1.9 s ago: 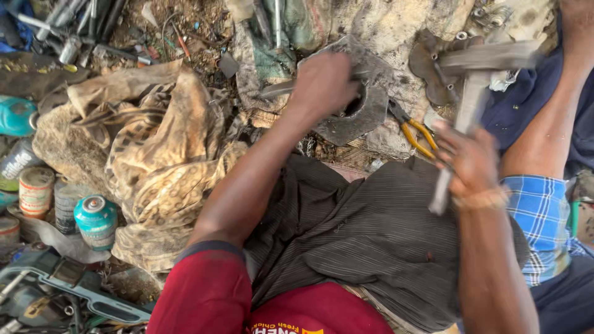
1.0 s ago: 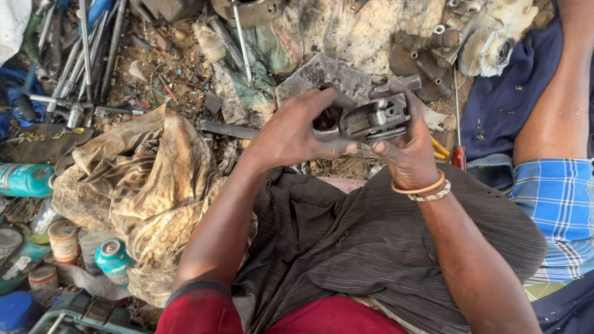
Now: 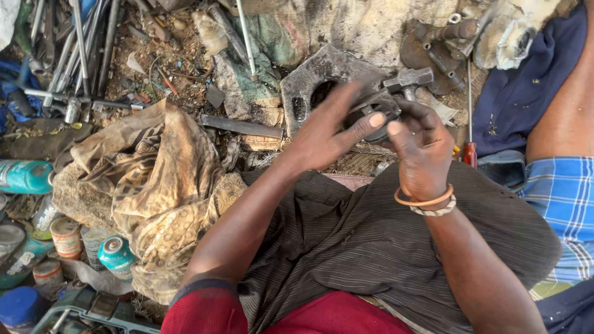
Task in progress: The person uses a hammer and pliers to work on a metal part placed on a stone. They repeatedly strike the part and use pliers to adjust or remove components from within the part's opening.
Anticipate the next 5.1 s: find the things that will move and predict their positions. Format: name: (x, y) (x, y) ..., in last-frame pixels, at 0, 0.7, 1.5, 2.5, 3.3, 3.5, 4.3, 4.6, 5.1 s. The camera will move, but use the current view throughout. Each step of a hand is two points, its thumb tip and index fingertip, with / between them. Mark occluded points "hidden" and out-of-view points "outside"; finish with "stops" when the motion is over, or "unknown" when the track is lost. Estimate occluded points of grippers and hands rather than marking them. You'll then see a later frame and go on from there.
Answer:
metal rocker cover: (373, 116) (357, 92) (269, 36) (424, 116) outside hidden hidden hidden hidden
short steel pin: hidden hidden hidden (357, 98) (325, 83) (322, 82) hidden hidden hidden
patterned beige rag: (162, 195) (162, 195) (162, 195) (162, 195) (162, 195) (162, 195) (162, 195) (203, 216) (222, 246)
left hand: (379, 124)/(378, 81) (345, 78)/(359, 52) (235, 34)/(250, 18) (336, 54)/(371, 65) (298, 46)/(329, 55) (295, 46)/(323, 51) (107, 46)/(115, 20) (240, 263)/(237, 232) outside/(318, 322)
right hand: (396, 125)/(403, 104) (407, 127)/(402, 111) (401, 69)/(406, 0) (425, 131)/(441, 95) outside (484, 120)/(438, 107) (413, 172)/(398, 161) (360, 230)/(348, 200) (299, 288)/(282, 279)

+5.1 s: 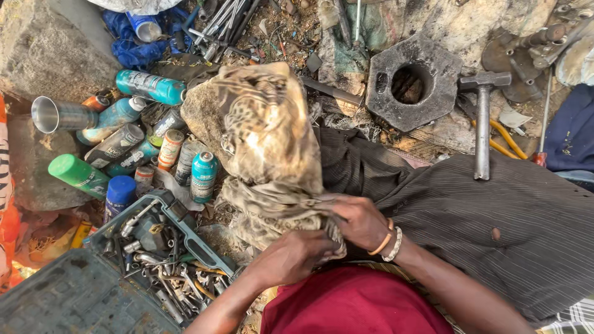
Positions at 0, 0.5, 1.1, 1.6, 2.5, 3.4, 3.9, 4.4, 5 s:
greasy metal rocker cover: hidden hidden hidden hidden (427, 72) (376, 89) (367, 90) (373, 88) (374, 88)
patterned beige rag: (274, 158) (288, 158) (262, 89) stops
left hand: (325, 256)/(335, 247) (351, 69)/(346, 54) outside outside (402, 50)/(412, 34) (371, 76)/(380, 60) (361, 75)/(372, 67) (379, 75)/(372, 67) (375, 71)/(364, 68)
right hand: (326, 217)/(313, 203) (335, 200)/(332, 184) (385, 81)/(389, 77) unknown

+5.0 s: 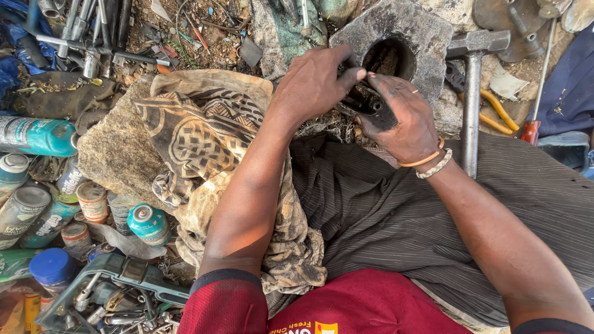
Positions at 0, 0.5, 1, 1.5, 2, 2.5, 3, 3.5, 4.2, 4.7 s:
yellow-handled pliers: (486, 102) (515, 97) (540, 93) (562, 90) (404, 134) (403, 126) (399, 117) (402, 131) stops
greasy metal rocker cover: (364, 97) (374, 83) (373, 81) (370, 76) stops
left hand: (364, 75)/(346, 65) (364, 67)/(357, 53) (354, 75)/(369, 65) (347, 87)/(365, 61) (345, 106)/(356, 51) (347, 95)/(351, 63) (344, 93)/(370, 57) (364, 107)/(359, 57) (364, 107)/(364, 70) (365, 107)/(364, 66)
right hand: (361, 122)/(371, 77) (455, 70)/(477, 47) (496, 100)/(499, 85) (557, 111)/(571, 104) (389, 149)/(398, 137) (388, 160)/(416, 120) (380, 147)/(409, 106) (396, 159)/(414, 121) (404, 153)/(414, 119) (398, 153)/(413, 119)

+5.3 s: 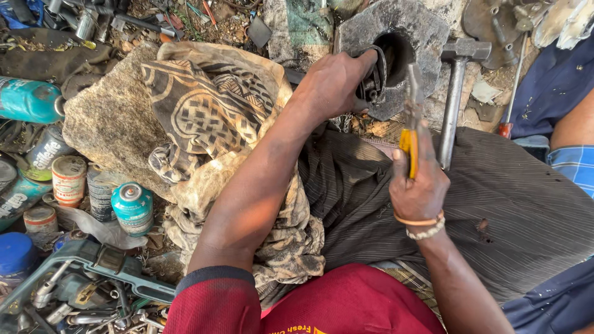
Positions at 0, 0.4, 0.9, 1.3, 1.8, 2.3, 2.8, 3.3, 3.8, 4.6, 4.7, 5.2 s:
yellow-handled pliers: (410, 128) (392, 127) (439, 135) (393, 121) stops
greasy metal rocker cover: (372, 76) (372, 76) (375, 76) (378, 76) (380, 76) (383, 75) (374, 73) (376, 71) (379, 68) (380, 61) (380, 61) (383, 53)
thin orange pin punch: (210, 13) (210, 13) (210, 13) (210, 13) (310, 46) (444, 91) (434, 92) (424, 70) (411, 64) (401, 65) stops
left hand: (363, 105)/(365, 66) (363, 104)/(365, 66) (364, 105)/(369, 61) (389, 77)/(397, 48) (382, 85)/(392, 52) (366, 102)/(375, 53) (364, 102)/(363, 47) (361, 102)/(371, 28) (363, 99)/(378, 26) (375, 92)/(372, 54) (378, 86)/(376, 55) (377, 70)/(382, 56)
right hand: (396, 143)/(416, 111) (394, 149)/(415, 113) (413, 149)/(440, 125) (293, 37)/(289, 24) outside (431, 109)/(447, 93) (430, 97)/(437, 87) (415, 71)/(433, 55) (400, 68)/(416, 57) (395, 72)/(409, 54) (394, 71)/(414, 50) (392, 69)/(402, 52)

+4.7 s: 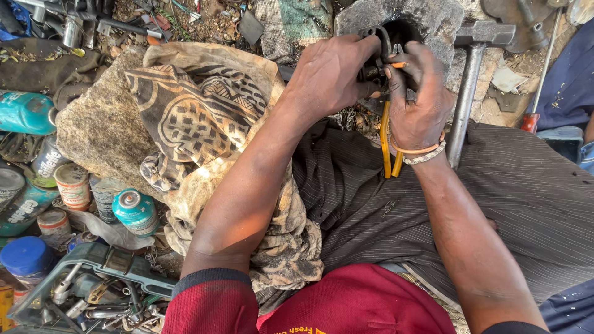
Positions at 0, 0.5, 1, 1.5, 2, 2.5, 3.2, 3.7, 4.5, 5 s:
greasy metal rocker cover: (374, 59) (379, 49) (380, 47) (387, 55) (376, 54) (381, 63) (383, 53) (381, 47) (370, 48) (364, 53)
thin orange pin punch: (396, 65) (394, 63) (392, 65) (386, 59) (379, 51) (388, 55) (400, 62) (396, 74) (391, 89) (393, 84)
left hand: (374, 87)/(369, 53) (373, 68)/(377, 53) (381, 72)/(381, 52) (380, 69)/(381, 55) (371, 60)/(373, 45) (378, 60)/(386, 35) (377, 73)/(400, 24) (361, 73)/(395, 9) (369, 38)/outside (367, 28)/(373, 2)
right hand: (392, 69)/(412, 46) (388, 67)/(397, 49) (383, 68)/(390, 51) (373, 85)/(407, 43) (353, 86)/(398, 24) (391, 58)/(400, 44) (409, 64)/(421, 54) (413, 62)/(413, 47) (369, 75)/(371, 80) (368, 67)/(366, 76)

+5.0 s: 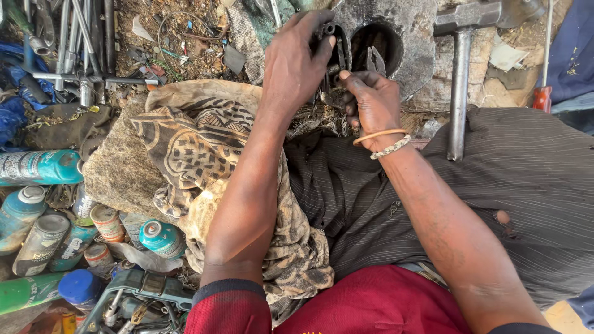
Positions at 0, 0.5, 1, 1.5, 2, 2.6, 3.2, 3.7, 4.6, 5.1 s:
greasy metal rocker cover: (334, 61) (334, 58) (334, 54) (332, 53) (339, 58) (330, 65) (340, 66) (337, 64) (342, 64) (349, 75)
thin orange pin punch: (373, 84) (374, 78) (375, 73) (365, 74) (355, 75) (355, 77) (356, 79) (361, 87) (391, 67) (408, 55)
left hand: (329, 39)/(329, 14) (317, 57)/(316, 35) (321, 59)/(319, 29) (318, 53)/(321, 34) (321, 59)/(313, 47) (314, 66)/(317, 55) (325, 61)/(327, 49) (330, 73)/(324, 39) (330, 63)/(330, 53) (353, 72)/(334, 62)
right hand: (343, 73)/(344, 81) (341, 68)/(346, 72) (338, 64)/(349, 57) (336, 51)/(344, 23) (336, 52)/(345, 31) (335, 76)/(333, 39) (338, 60)/(348, 28) (344, 68)/(350, 49) (345, 65)/(348, 49) (394, 64)/(406, 42)

